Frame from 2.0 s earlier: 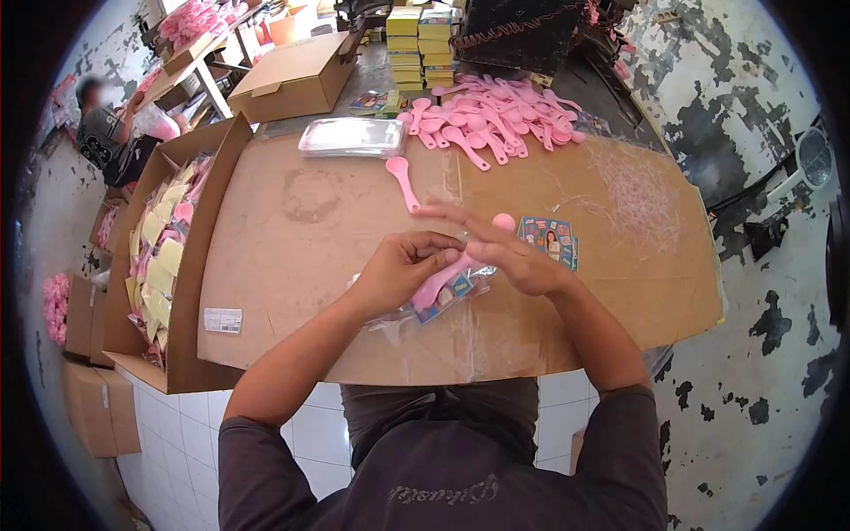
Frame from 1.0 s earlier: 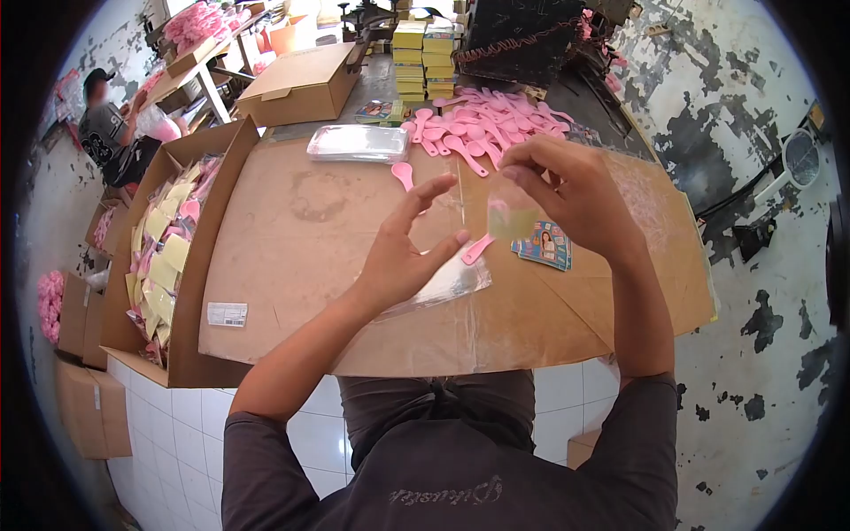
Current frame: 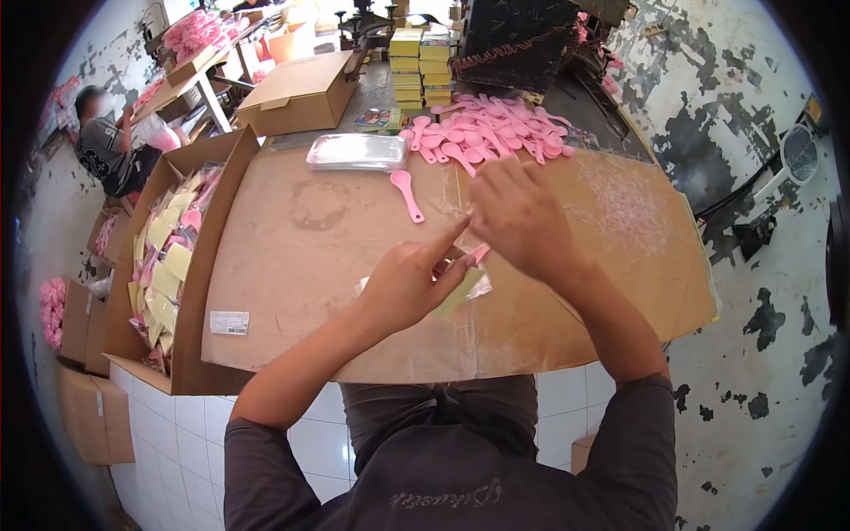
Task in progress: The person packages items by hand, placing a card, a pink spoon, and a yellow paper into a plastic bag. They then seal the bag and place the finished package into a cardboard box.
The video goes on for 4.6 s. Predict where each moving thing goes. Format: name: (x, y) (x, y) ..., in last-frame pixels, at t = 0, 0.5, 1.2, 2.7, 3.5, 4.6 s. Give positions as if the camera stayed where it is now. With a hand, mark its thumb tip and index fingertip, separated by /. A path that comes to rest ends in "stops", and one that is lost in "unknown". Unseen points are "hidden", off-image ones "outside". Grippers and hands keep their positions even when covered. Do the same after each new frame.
clear bag with card and pink spoon: (456, 284) (461, 282) (435, 259) (463, 269) (456, 257) hidden
left hand: (465, 265)/(467, 219) (466, 257)/(469, 207) (426, 223)/(432, 202) (433, 247)/(447, 235) (443, 261)/(447, 241) (437, 257)/(430, 253)
right hand: (478, 211)/(485, 200) (489, 220)/(494, 203) (628, 192)/(628, 178) (489, 235)/(476, 235) (479, 261)/(467, 226) (521, 242)/(513, 236)

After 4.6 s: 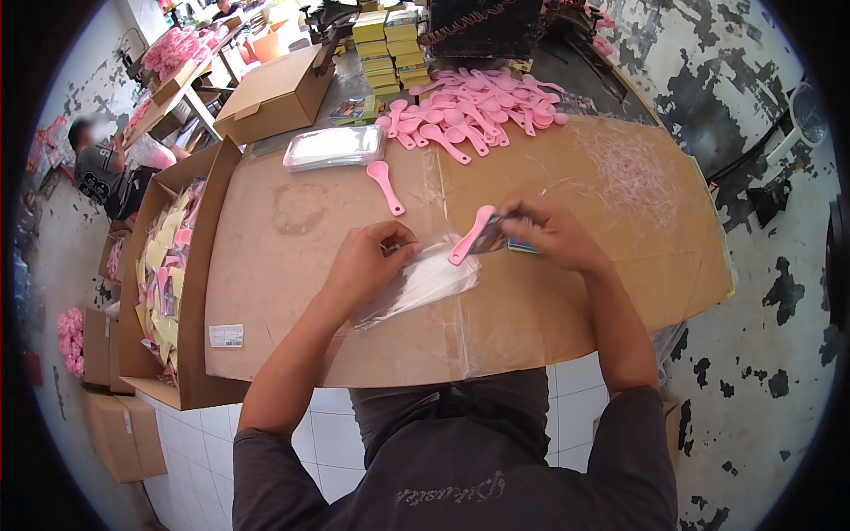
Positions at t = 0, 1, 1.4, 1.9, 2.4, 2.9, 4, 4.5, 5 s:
pink plastic spoon: (473, 234) (473, 234) (473, 234) (473, 234) (473, 234) (473, 234) (490, 207) (466, 231) (415, 301)
blue picture card with yellow back: (497, 234) (469, 246) (475, 230) (455, 247) (445, 246) (435, 260) (435, 274) (440, 288) (420, 312)
clear plastic bag: (418, 281) (391, 274) (403, 295) (408, 302) (414, 288) (422, 290) (425, 290) (433, 297) (412, 307)
left hand: (417, 253)/(411, 248) (385, 220)/(398, 221) (427, 246)/(433, 250) (433, 255)/(437, 252) (431, 255)/(434, 247) (434, 255)/(437, 246) (439, 258)/(442, 244) (441, 260)/(447, 244) (438, 268)/(447, 251)
right hand: (505, 230)/(497, 223) (472, 243)/(468, 228) (478, 221)/(476, 204) (472, 228)/(468, 213) (479, 228)/(477, 216) (466, 246)/(464, 232) (502, 197)/(515, 152) (479, 221)/(487, 174) (464, 278)/(418, 272)

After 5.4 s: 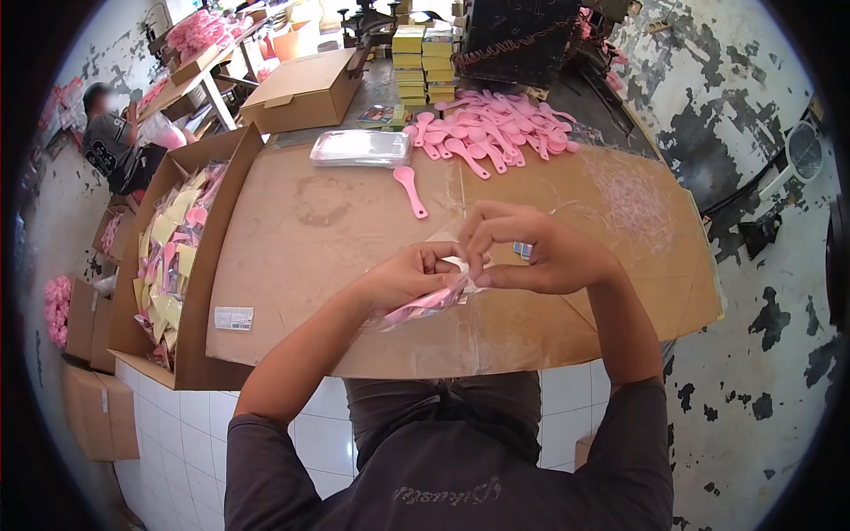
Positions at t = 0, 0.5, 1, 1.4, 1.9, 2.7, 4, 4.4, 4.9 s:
pink plastic spoon: (424, 304) (460, 285) hidden hidden hidden (448, 267) (473, 276) (471, 282) (471, 268)
blue picture card with yellow back: (430, 308) (461, 291) (479, 212) (482, 263) (472, 265) (453, 254) (467, 263) (464, 264) (462, 252)
clear plastic bag: (425, 304) (458, 286) (479, 210) (482, 255) (472, 259) (453, 254) (467, 263) (463, 266) (462, 254)
left hand: (461, 280)/(474, 266) (454, 251)/(473, 244) (468, 234)/(457, 167) (473, 234)/(482, 205) (466, 226)/(472, 199) (442, 219)/(444, 195) (440, 238)/(451, 233) (442, 243)/(449, 231) (445, 230)/(448, 207)
right hand: (483, 292)/(467, 273) (488, 261)/(472, 236) (490, 192)/(477, 166) (499, 199)/(486, 172) (495, 202)/(489, 186) (631, 191)/(631, 174) (490, 227)/(478, 229) (481, 237)/(473, 231) (478, 258)/(464, 228)

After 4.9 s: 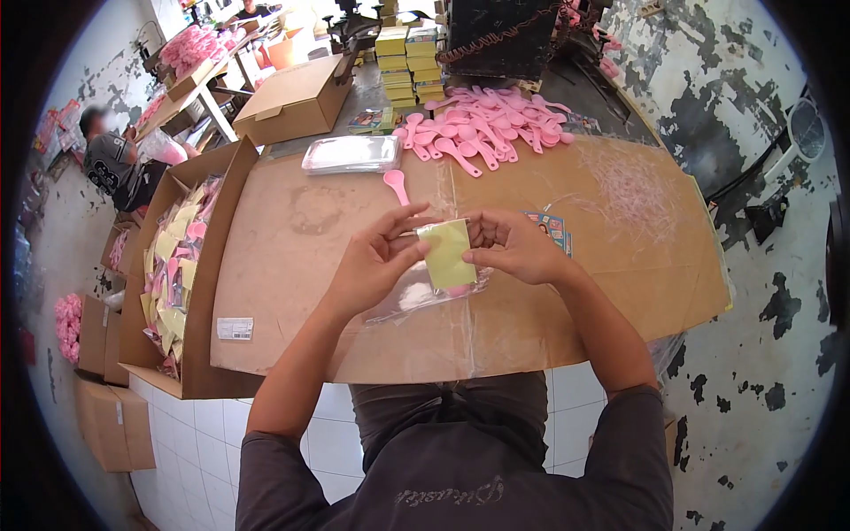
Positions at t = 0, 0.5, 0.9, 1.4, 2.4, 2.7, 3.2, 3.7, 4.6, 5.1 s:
pink plastic spoon: (453, 272) (165, 210) hidden hidden hidden hidden hidden hidden hidden hidden
blue picture card with yellow back: (448, 255) (175, 232) hidden hidden hidden hidden hidden hidden hidden hidden
clear plastic bag: (448, 258) (171, 221) hidden hidden hidden hidden hidden hidden hidden hidden
pink plastic spoon: (398, 190) (398, 190) (398, 190) (398, 190) (398, 190) (398, 190) (394, 191) (451, 215) (414, 286) (453, 261)
blue picture card with yellow back: (551, 232) (538, 237) (539, 236) (505, 232) (474, 254) (442, 252) (389, 247) (402, 260) (415, 296) (438, 290)
clear plastic bag: hidden (423, 279) (435, 278) (420, 286) (426, 301) (434, 270) (390, 259) (403, 274) (416, 293) (453, 266)
left hand: (428, 234)/(431, 210) (214, 236)/(242, 207) (437, 247)/(428, 233) (438, 237)/(437, 222) (460, 266)/(459, 233) (440, 247)/(438, 213) (389, 219)/(395, 209) (410, 238)/(411, 223) (426, 259)/(439, 252) (436, 269)/(439, 221)
right hand: (465, 260)/(451, 231) (540, 233)/(538, 208) (547, 237)/(548, 211) (517, 226)/(513, 215) (480, 250)/(474, 236) (475, 236)/(465, 228) (407, 199)/(409, 187) (468, 214)/(456, 206) (448, 269)/(428, 253) (477, 227)/(477, 215)

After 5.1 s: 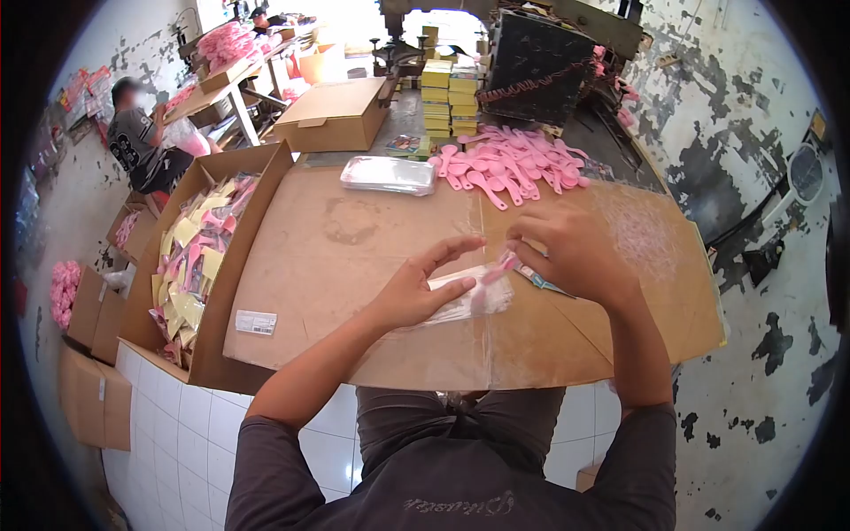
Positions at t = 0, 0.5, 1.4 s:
blue picture card with yellow back: (476, 301) (504, 293) (485, 282)
left hand: (475, 283)/(478, 242) (508, 257)/(518, 244) (475, 247)/(485, 235)
right hand: (517, 248)/(517, 238) (527, 245)/(522, 237) (494, 216)/(495, 204)

